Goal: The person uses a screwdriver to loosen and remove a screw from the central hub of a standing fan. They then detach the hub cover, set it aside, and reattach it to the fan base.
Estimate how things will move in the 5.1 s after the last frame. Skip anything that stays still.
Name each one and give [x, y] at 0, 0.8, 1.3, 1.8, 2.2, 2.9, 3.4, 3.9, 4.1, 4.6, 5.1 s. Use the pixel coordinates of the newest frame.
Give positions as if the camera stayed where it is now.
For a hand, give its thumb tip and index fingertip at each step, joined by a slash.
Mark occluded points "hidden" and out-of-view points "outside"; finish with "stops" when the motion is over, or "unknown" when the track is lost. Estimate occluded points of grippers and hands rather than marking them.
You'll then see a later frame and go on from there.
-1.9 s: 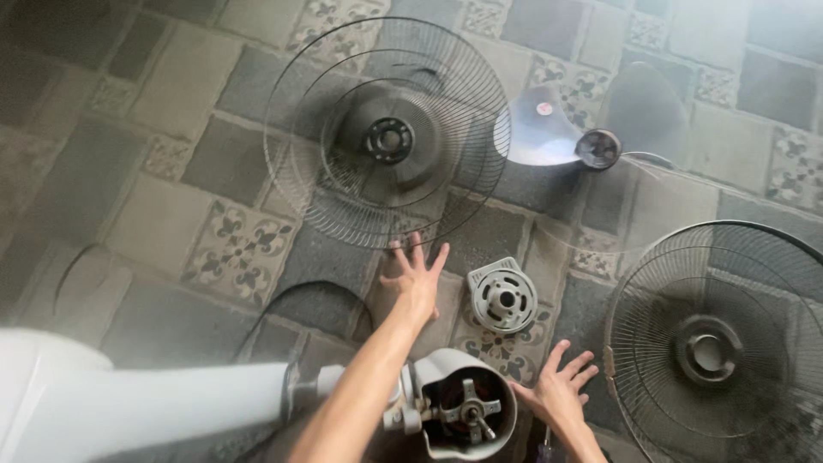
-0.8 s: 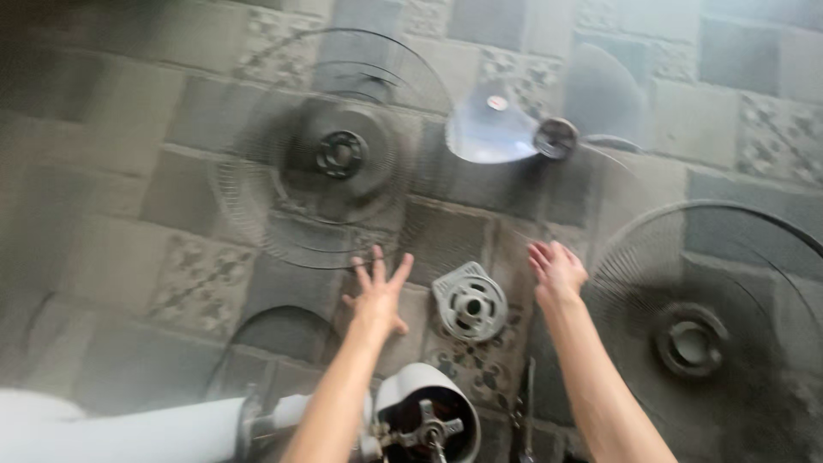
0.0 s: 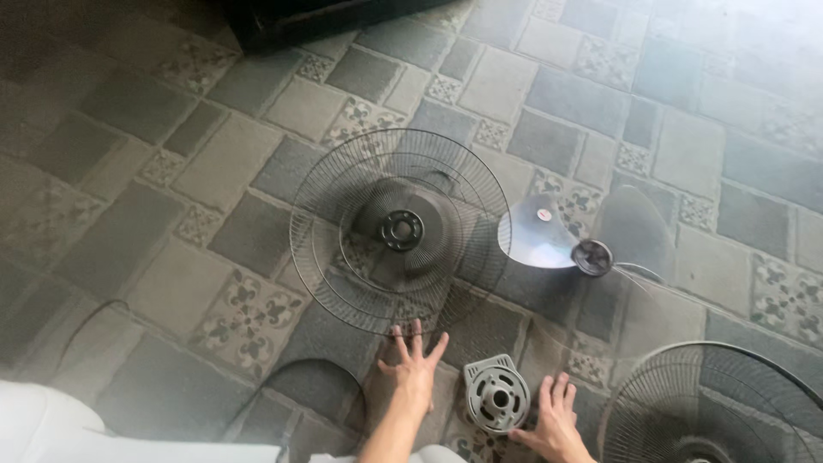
left hand: [427, 410]/[447, 334] [424, 417]/[438, 341] [399, 410]/[422, 332] [393, 413]/[414, 335] [399, 411]/[414, 344] [384, 454]/[422, 414] outside/[426, 422] outside/[431, 427] outside/[435, 445] outside [401, 456]/[402, 452]
right hand: [512, 436]/[550, 375] [515, 450]/[543, 377] [519, 438]/[540, 371] [520, 429]/[541, 378] [526, 426]/[547, 385] outside outside outside stops

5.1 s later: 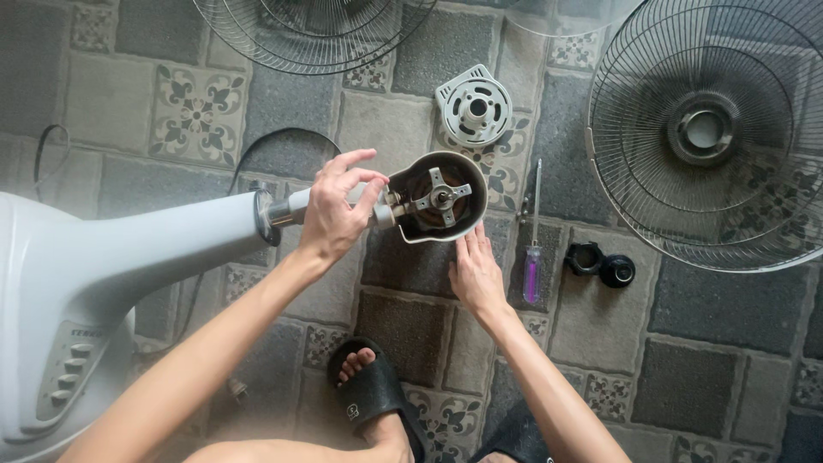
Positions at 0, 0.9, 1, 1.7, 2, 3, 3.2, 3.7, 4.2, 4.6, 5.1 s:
left hand: [380, 186]/[383, 185] [377, 201]/[384, 188] [386, 200]/[385, 177] [430, 247]/[393, 147] [432, 244]/[396, 148] [438, 242]/[406, 152] [436, 240]/[406, 152] [436, 233]/[406, 149] [393, 166]/[388, 146] [407, 165]/[407, 145] [453, 231]/[427, 144]
right hand: [457, 266]/[461, 222] [460, 266]/[465, 218] [461, 264]/[468, 216] [466, 254]/[472, 211] [464, 250]/[480, 207] [476, 248]/[492, 206] [484, 245]/[496, 203] [481, 240]/[498, 201] [471, 244]/[491, 203] [473, 232]/[487, 201] [476, 241]/[488, 203]

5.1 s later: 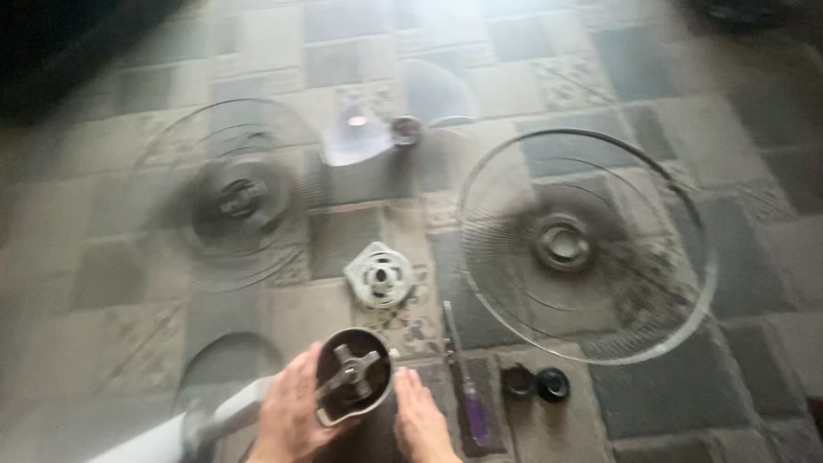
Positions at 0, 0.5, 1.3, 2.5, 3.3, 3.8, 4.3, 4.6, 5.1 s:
left hand: [358, 417]/[312, 346] [356, 414]/[303, 342] [362, 424]/[308, 352] [365, 405]/[318, 340] [364, 393]/[330, 342] [371, 406]/[324, 339] [362, 407]/[315, 339] [363, 411]/[315, 338] [338, 380]/[328, 362]
right hand: [405, 416]/[403, 374] [397, 420]/[397, 375] [390, 415]/[389, 376] [407, 424]/[397, 384] [404, 421]/[400, 385] [421, 407]/[402, 380] [447, 367]/[448, 351] [428, 395]/[424, 375] [410, 442]/[408, 400]

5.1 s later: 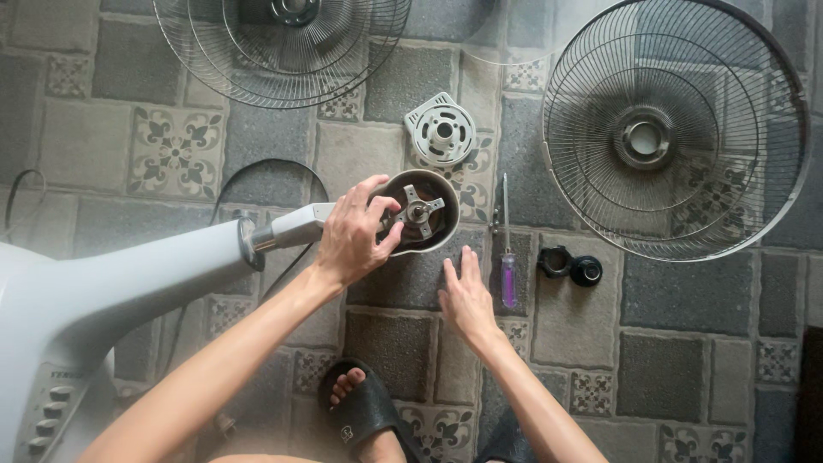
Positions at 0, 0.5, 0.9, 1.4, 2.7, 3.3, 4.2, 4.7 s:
round grey slotted motor hub cover: [441, 131] [441, 131] [441, 131] [441, 131] [443, 127] [456, 112] [433, 197] [423, 221]
left hand: [400, 225]/[392, 205] [403, 231]/[398, 210] [376, 193]/[385, 196] [357, 176]/[354, 173] [374, 197]/[369, 186] [375, 199]/[370, 189] [388, 210]/[395, 182] [397, 246]/[385, 194]
right hand: [444, 295]/[450, 259] [443, 296]/[451, 260] [444, 295]/[451, 259] [440, 296]/[449, 259] [449, 154]/[465, 132] [445, 122]/[464, 105] [498, 216]/[505, 181] [472, 246]/[476, 211]

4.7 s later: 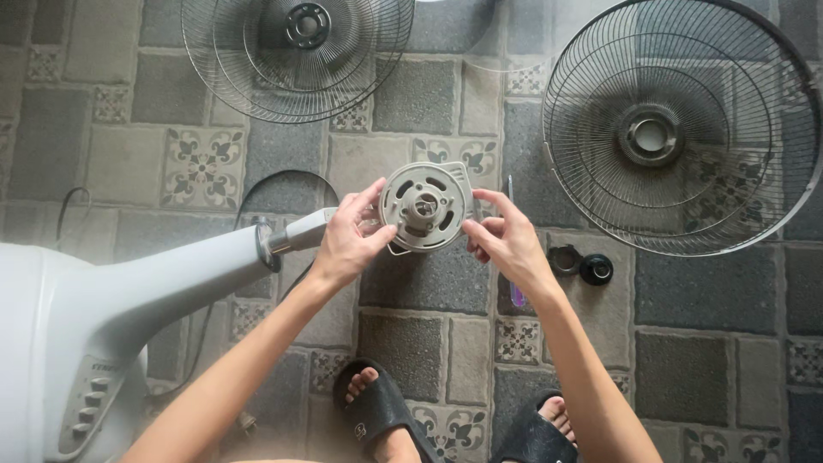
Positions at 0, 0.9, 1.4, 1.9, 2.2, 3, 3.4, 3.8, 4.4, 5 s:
round grey slotted motor hub cover: [424, 205] [418, 202] [419, 192] [420, 195] [420, 195] [425, 182] [423, 186] [421, 189] stops
left hand: [394, 227]/[383, 177] [402, 183]/[390, 166] [411, 181]/[405, 172] [412, 179]/[407, 167] [421, 163]/[423, 155] [404, 159]/[405, 157] [421, 154]/[425, 139] [428, 153]/[431, 148] stops
right hand: [466, 224]/[471, 192] [456, 190]/[470, 167] [445, 184]/[446, 170] [446, 181]/[451, 169] [460, 213]/[478, 205] [455, 190]/[473, 174] [453, 200]/[473, 188] [428, 240]/[445, 227] [428, 238]/[444, 229] [460, 199]/[464, 203]

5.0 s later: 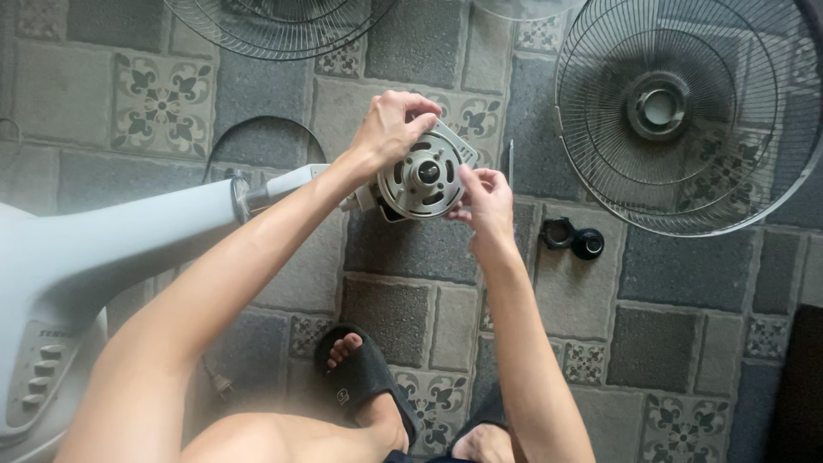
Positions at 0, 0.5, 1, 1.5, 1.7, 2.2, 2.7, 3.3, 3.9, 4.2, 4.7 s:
left hand: [432, 117]/[439, 110] [430, 113]/[433, 107] [393, 140]/[398, 132] [387, 188]/[379, 198] [386, 184]/[376, 197] [388, 133]/[379, 134] [382, 137]/[373, 134] [373, 144]/[366, 141] [370, 150]/[368, 146] stops
right hand: [466, 172]/[469, 175] [474, 191]/[477, 184] [469, 203]/[479, 184] [462, 161]/[458, 142] [458, 158]/[453, 141] [466, 205]/[472, 188] [458, 200]/[464, 179] [458, 192]/[464, 156] stops

